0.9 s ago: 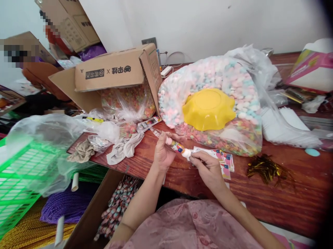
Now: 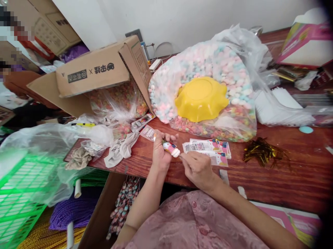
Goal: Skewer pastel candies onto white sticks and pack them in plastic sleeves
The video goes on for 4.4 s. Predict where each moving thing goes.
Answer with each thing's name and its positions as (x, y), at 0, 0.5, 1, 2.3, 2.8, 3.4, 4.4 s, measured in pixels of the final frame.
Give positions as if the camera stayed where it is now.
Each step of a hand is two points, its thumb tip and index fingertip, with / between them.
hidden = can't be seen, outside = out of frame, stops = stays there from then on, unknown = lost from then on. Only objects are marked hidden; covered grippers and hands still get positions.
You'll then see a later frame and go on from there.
pastel candy skewer: (168, 146) (167, 145) (168, 144) (208, 173) (211, 178) (217, 152) (216, 148)
printed plastic sleeve: (161, 141) (161, 141) (166, 142) (208, 173) (211, 178) (218, 150) (217, 145)
gold twist tie: hidden hidden hidden hidden hidden (296, 173) (224, 165)
left hand: (160, 128)/(164, 140) (162, 131)/(165, 140) (176, 140)/(176, 148) (197, 178)/(199, 180) (204, 178)/(202, 186) (214, 164)/(210, 171) (219, 161)/(218, 165)
right hand: (184, 156)/(182, 162) (184, 155)/(183, 161) (181, 155)/(187, 166) (210, 181)/(192, 168) (211, 181)/(214, 181) (303, 175)/(300, 178) (225, 169)/(222, 167)

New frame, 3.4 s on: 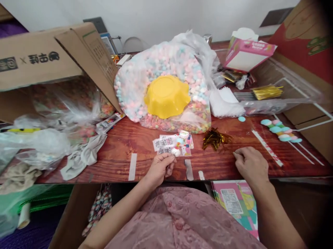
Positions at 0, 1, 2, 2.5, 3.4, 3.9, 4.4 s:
pastel candy skewer: (178, 145) (177, 142) (175, 144) (179, 144) (197, 205) (190, 208) (156, 146)
printed plastic sleeve: (180, 143) (178, 139) (176, 142) (180, 142) (202, 208) (194, 211) (154, 140)
gold twist tie: (235, 153) (184, 155) (168, 155) (167, 153) (179, 174) (172, 182) hidden
left hand: (176, 156)/(174, 163) (177, 153)/(179, 156) (170, 158)/(171, 164) (169, 155)/(168, 165) (176, 187)/(172, 191) (171, 186)/(166, 188) (176, 166)/(176, 165)
right hand: (238, 153)/(237, 156) (185, 159)/(183, 158) (172, 158)/(165, 156) (174, 159)/(175, 152) (186, 187)/(180, 182) (177, 186)/(174, 188) (168, 155)/(165, 162)

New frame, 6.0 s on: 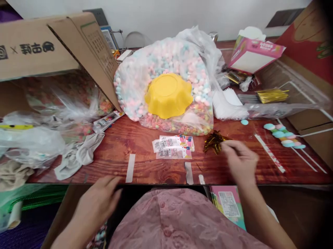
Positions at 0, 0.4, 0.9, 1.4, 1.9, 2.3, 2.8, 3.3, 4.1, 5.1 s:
pastel candy skewer: (279, 135) (279, 135) (283, 135) (244, 146) (196, 160) (197, 166) (199, 165) (190, 169) (176, 167) (159, 171)
printed plastic sleeve: (174, 154) (180, 153) (179, 158) (172, 162) (168, 163) (171, 166) (166, 163) (167, 166) (166, 168) (157, 172)
left hand: (132, 180)/(136, 175) (176, 158)/(179, 157) (174, 160)/(175, 161) (164, 164)/(165, 169) (163, 164)/(162, 170) (164, 170)/(167, 172) (166, 166)/(165, 168) (168, 167)/(166, 169) (168, 170)/(166, 172) (173, 173)/(170, 170)
right hand: (227, 147)/(226, 147) (302, 156)/(299, 155) (292, 153)/(293, 155) unknown

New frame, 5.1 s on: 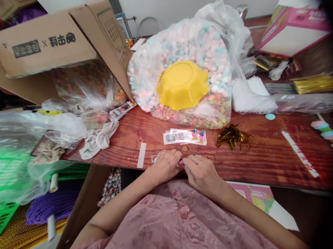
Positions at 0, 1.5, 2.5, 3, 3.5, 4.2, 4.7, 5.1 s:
pastel candy skewer: (168, 160) (186, 163) (171, 173) (163, 178) (167, 166) (170, 174) (174, 173) (175, 175)
printed plastic sleeve: (165, 160) (187, 166) (170, 175) (162, 180) (167, 167) (169, 177) (172, 176) (173, 178)
gold twist tie: hidden hidden hidden hidden hidden (215, 162) (210, 154) (180, 157)
left hand: (182, 163)/(178, 161) (185, 150)/(187, 158) (186, 163)/(183, 167) (180, 170)/(177, 177) (175, 163)/(174, 172) (180, 162)/(179, 165) (186, 161)/(185, 163) (183, 164)/(182, 169)
right hand: (188, 163)/(186, 170) (188, 151)/(186, 154) (189, 155)/(191, 161) (186, 167)/(182, 170) (211, 161)/(209, 162) (218, 163)/(216, 166) (217, 159)/(214, 155) (189, 164)/(179, 160)

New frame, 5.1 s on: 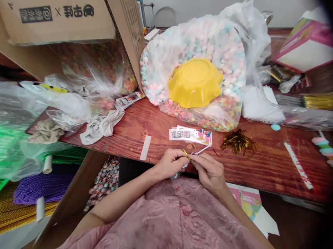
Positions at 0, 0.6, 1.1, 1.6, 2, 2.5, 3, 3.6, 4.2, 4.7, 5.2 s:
pastel candy skewer: (180, 170) (184, 164) (176, 178) (168, 182) (178, 162) (185, 159) (171, 153) (173, 148) (180, 151) (184, 159) (185, 168)
printed plastic sleeve: (178, 173) (183, 165) (174, 179) (165, 181) (177, 161) (184, 159) (168, 151) (170, 147) (179, 151) (182, 160) (183, 171)
gold twist tie: (186, 154) (187, 153) (191, 166) (189, 181) (193, 176) (192, 173) (191, 169) (192, 159) (192, 156) (192, 153) (192, 150)
left hand: (190, 160)/(187, 166) (190, 158)/(189, 166) (196, 176)/(191, 178) (191, 198)/(186, 192) (179, 168)/(181, 163) (190, 176)/(188, 180) (182, 165)/(177, 159) (184, 155)/(178, 149) (185, 158)/(186, 159) (190, 172)/(192, 150) (199, 175)/(194, 169)
right hand: (195, 162)/(186, 157) (192, 163)/(196, 158) (195, 175)/(195, 179) (196, 194)/(185, 192) (199, 175)/(191, 177) (200, 155)/(194, 157) (196, 165)/(191, 169) (192, 161)/(187, 160) (191, 153)/(187, 155) (199, 156)/(191, 155) (197, 155)/(193, 157)

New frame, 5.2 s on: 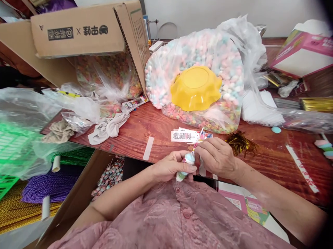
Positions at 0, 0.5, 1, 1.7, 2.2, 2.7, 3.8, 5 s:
pastel candy skewer: (186, 165) (182, 152) (126, 170) hidden hidden hidden hidden hidden
printed plastic sleeve: (185, 169) (181, 152) (125, 170) hidden hidden hidden hidden hidden
pastel candy skewer: (326, 149) (326, 149) (326, 149) (326, 149) outside hidden (210, 124) (257, 125)
left hand: (200, 171)/(196, 166) (177, 154)/(187, 144) (137, 176)/(132, 175) (191, 141)/(191, 141) (189, 139)/(187, 142) (188, 138)/(188, 140) (186, 139)/(186, 143) (186, 144)/(187, 145)
right hand: (198, 153)/(195, 155) (187, 152)/(190, 155) (206, 159)/(204, 160) (304, 165)/(300, 164) outside unknown

